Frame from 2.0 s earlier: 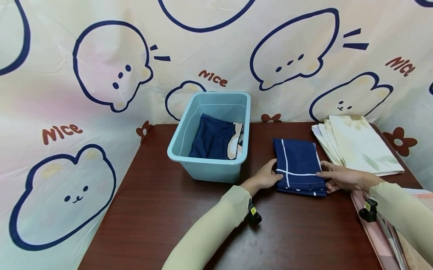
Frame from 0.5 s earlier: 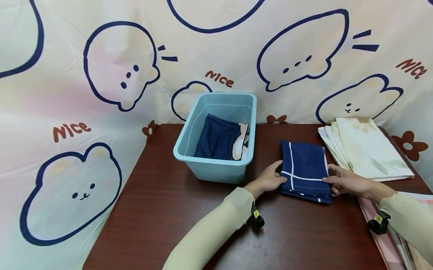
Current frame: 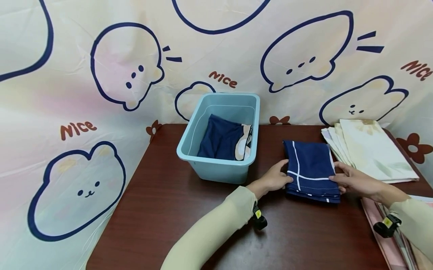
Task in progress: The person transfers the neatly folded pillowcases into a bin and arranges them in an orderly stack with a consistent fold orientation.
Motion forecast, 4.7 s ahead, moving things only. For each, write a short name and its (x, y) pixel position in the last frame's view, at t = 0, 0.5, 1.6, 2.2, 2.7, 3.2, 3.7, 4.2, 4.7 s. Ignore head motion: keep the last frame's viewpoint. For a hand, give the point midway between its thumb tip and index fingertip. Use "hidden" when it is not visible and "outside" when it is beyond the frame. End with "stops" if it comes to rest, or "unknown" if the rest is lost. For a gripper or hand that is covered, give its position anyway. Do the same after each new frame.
folded navy pillowcases with white stripes: (311, 170) (316, 168) (325, 165) (323, 159) (320, 154) (314, 148) (309, 144) (298, 141) (287, 135)
left hand: (287, 169) (294, 168) (301, 165) (299, 158) (294, 152) (289, 147) (281, 142) (270, 139) (259, 133)
right hand: (325, 174) (332, 173) (339, 170) (335, 161) (333, 157) (328, 151) (322, 144) (312, 140) (301, 136)

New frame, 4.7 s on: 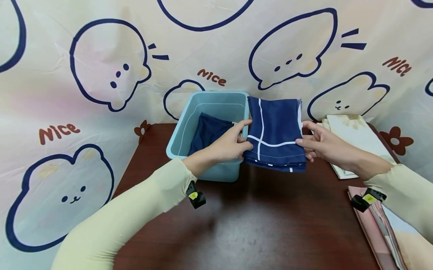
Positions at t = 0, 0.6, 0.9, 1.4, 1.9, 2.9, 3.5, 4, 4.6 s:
folded navy pillowcases with white stripes: (275, 133) (263, 128) (258, 127) (246, 124) (236, 120) (221, 118) (217, 121) (213, 125) (212, 127)
left hand: (248, 131) (237, 127) (232, 125) (223, 121) (213, 118) (198, 112) (196, 116) (195, 119) (197, 122)
right hand: (289, 134) (277, 129) (271, 127) (259, 124) (248, 121) (233, 116) (226, 118) (221, 120) (217, 121)

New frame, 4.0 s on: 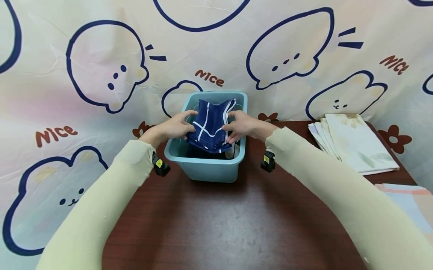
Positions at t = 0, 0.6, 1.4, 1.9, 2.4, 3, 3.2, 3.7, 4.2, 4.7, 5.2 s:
folded navy pillowcases with white stripes: (211, 125) (210, 127) (212, 137) (217, 143) stops
left hand: (193, 120) (194, 123) (195, 123) (196, 123) (198, 122) (198, 122) (198, 122) (203, 126) (208, 128) (218, 128) (229, 134)
right hand: (219, 121) (215, 121) (215, 122) (213, 121) (218, 118) (224, 119) (225, 123) (236, 130) (247, 135) (261, 140) (274, 145)

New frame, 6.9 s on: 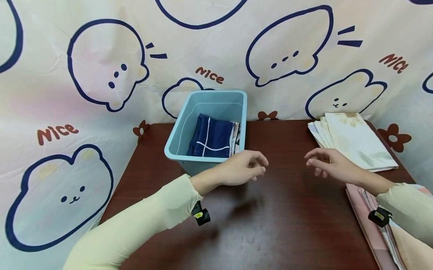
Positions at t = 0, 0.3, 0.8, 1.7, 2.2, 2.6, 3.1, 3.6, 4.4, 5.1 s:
folded pink and peach plaid pillowcases: (397, 226) (397, 226) (397, 226) (397, 226) (386, 222) (382, 221) (354, 217) (334, 214) stops
left hand: (262, 169) (265, 177) (264, 182) (260, 183) (258, 187) (259, 190) (262, 192) (267, 194) (272, 189) (278, 191)
right hand: (303, 159) (306, 160) (318, 167) unknown

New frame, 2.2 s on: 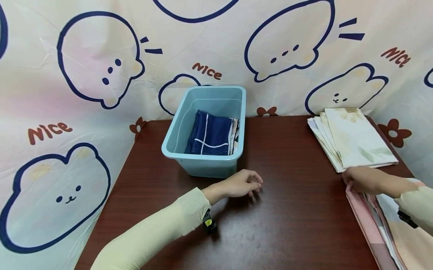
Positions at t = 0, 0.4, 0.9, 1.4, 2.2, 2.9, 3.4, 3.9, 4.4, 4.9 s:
folded pink and peach plaid pillowcases: (388, 221) (382, 219) (354, 215) (334, 211) stops
left hand: (257, 185) (258, 188) (262, 190) (266, 192) (272, 187) (278, 189) (283, 192) (287, 191) (297, 198) (294, 199)

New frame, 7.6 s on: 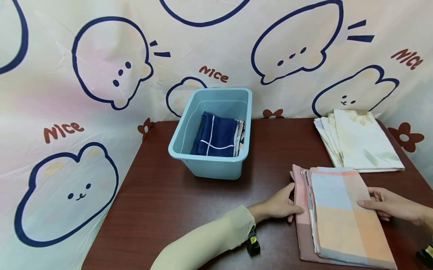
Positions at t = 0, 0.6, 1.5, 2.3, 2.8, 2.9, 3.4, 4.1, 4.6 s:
folded pink and peach plaid pillowcases: (338, 213) (336, 212) (330, 202) (323, 193) (322, 189) (322, 188) (320, 178) (313, 166) (304, 158)
left hand: (299, 196) (295, 194) (288, 184) (283, 177) (280, 171) (279, 170) (277, 161) (266, 145) (258, 136)
right hand: (351, 201) (349, 197) (342, 187) (338, 176) (337, 172) (337, 171) (338, 163) (333, 152) (324, 144)

